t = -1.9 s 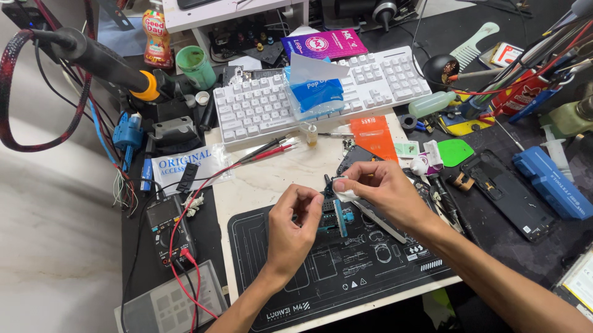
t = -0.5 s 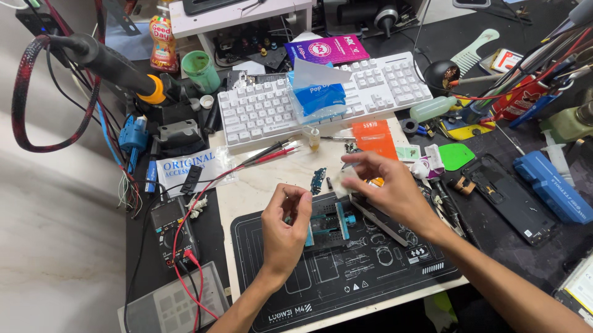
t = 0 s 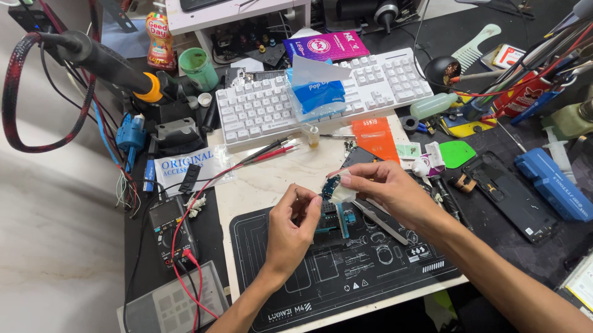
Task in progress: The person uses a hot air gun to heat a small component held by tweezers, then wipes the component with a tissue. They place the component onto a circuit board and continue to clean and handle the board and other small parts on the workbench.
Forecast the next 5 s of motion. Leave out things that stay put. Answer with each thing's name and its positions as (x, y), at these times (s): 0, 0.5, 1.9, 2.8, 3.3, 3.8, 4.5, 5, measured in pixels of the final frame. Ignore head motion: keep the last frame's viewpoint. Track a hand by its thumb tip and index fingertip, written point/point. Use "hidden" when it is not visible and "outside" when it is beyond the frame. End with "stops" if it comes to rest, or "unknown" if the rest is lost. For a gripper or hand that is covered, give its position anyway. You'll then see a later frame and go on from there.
crumpled white tissue: (343, 192) (342, 193) (338, 196) (341, 192) (347, 263) (349, 257) (347, 195) (342, 199)
left hand: (319, 200)/(317, 206) (319, 199)/(317, 206) (329, 211)/(327, 212) (329, 209)/(326, 212) (320, 202)/(317, 206) (315, 201)/(312, 206) (327, 207)/(324, 212) (333, 212)/(328, 215)
right hand: (346, 180)/(334, 180) (350, 175)/(336, 183) (340, 196)/(337, 197) (343, 187)/(334, 186) (352, 171)/(332, 174) (350, 253)/(360, 239) (358, 181)/(340, 181) (349, 197)/(342, 193)

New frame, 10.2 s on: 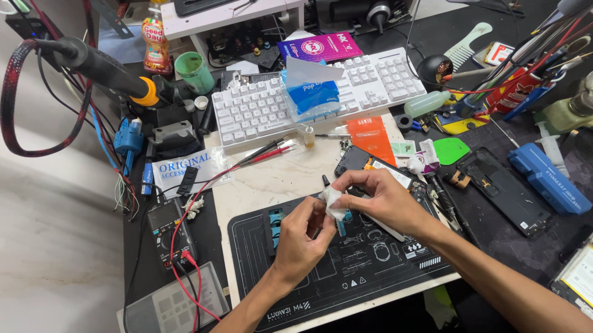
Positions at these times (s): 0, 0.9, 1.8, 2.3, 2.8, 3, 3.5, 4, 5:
crumpled white tissue: (334, 202) (336, 198) (337, 192) (334, 198) (334, 198) (334, 197) (335, 196) (336, 186) (307, 179)
left hand: (334, 217)/(329, 216) (337, 218)/(330, 219) (333, 214)/(329, 213) (331, 213)/(327, 213) (329, 214)/(325, 214) (328, 213)/(324, 213) (331, 214)/(326, 215) (325, 209)/(320, 212) (330, 213)/(324, 214)
right hand: (337, 202)/(335, 199) (338, 197)/(337, 196) (341, 189)/(339, 195) (339, 198)/(335, 198) (340, 198)/(335, 198) (340, 196)/(336, 195) (340, 196)/(339, 195) (341, 187)/(335, 173) (333, 201)/(324, 188)

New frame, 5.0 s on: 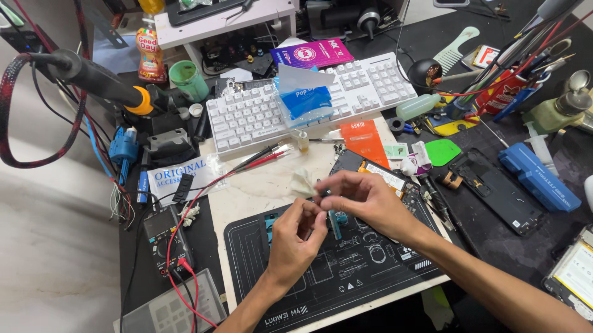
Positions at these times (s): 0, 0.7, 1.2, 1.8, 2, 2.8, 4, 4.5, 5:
small blue circuit board: (322, 195) (322, 196) (325, 199) (324, 200) (325, 198) (412, 137) (463, 154) (459, 153) (455, 149)
opened phone with orange flex cable: (378, 176) (378, 176) (378, 176) (378, 176) (378, 176) (378, 176) (378, 176) (427, 184) (418, 188)
left hand: (325, 215)/(319, 217) (324, 215)/(320, 218) (325, 217)/(321, 219) (325, 216)/(320, 220) (324, 216)/(320, 219) (343, 207)/(326, 221) (393, 171)/(385, 173) (374, 206)/(393, 171) (369, 210)/(401, 169)
right hand: (328, 204)/(318, 191) (331, 199)/(322, 189) (331, 200)/(324, 194) (330, 201)/(325, 197) (330, 198)/(325, 196) (417, 140)/(408, 139) (469, 166)/(474, 162) (480, 164)/(477, 159) (458, 159)/(451, 145)

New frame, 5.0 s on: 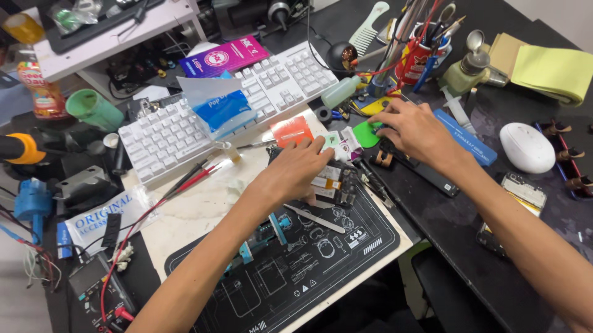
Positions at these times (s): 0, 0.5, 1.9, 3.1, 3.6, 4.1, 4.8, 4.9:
small blue circuit board: (376, 125) hidden (314, 183) (304, 194) (302, 194) (305, 196) (298, 194) (297, 196)
opened phone with orange flex cable: (320, 180) (321, 190) (309, 226) (313, 233) (310, 236) (311, 239) (306, 238) (304, 239)
left hand: (309, 201)/(331, 155) (327, 194)/(322, 173) (305, 201)/(307, 183) (310, 207)/(312, 198) (310, 208)/(314, 195) (310, 208)/(316, 192) (305, 202)/(312, 196) (305, 202)/(311, 196)
right hand: (381, 134)/(373, 122) (380, 130)/(378, 121) (332, 186)/(327, 175) (324, 203)/(315, 190) (339, 204)/(312, 190) (343, 199)/(316, 190) (326, 209)/(312, 194) (323, 209)/(312, 195)

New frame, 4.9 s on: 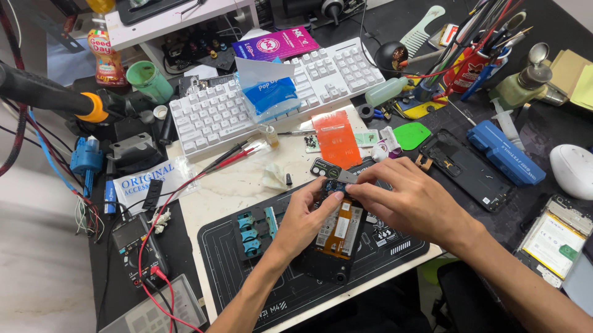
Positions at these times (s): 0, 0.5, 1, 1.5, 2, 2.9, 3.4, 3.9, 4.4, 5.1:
small blue circuit board: (335, 188) (332, 190) (337, 191) (340, 190) (367, 183) (396, 173) (388, 167) (388, 171) stops
opened phone with orange flex cable: (336, 231) (332, 233) (337, 234) (340, 236) (358, 225) (389, 217) (383, 216) (384, 219) stops
left hand: (341, 195)/(347, 191) (338, 196)/(341, 199) (345, 200)/(344, 202) (345, 197)/(347, 202) (367, 185)/(373, 188) (394, 175)/(399, 181) (386, 170)/(393, 169) (388, 172)/(395, 172) stops
right hand: (360, 204)/(351, 188) (355, 205)/(349, 191) (353, 195)/(349, 193) (354, 196)/(350, 192) (460, 155)/(464, 154) (444, 168)/(451, 153) (452, 163)/(461, 150) (421, 188)/(418, 168) (417, 187)/(415, 173) (417, 181)/(421, 176)

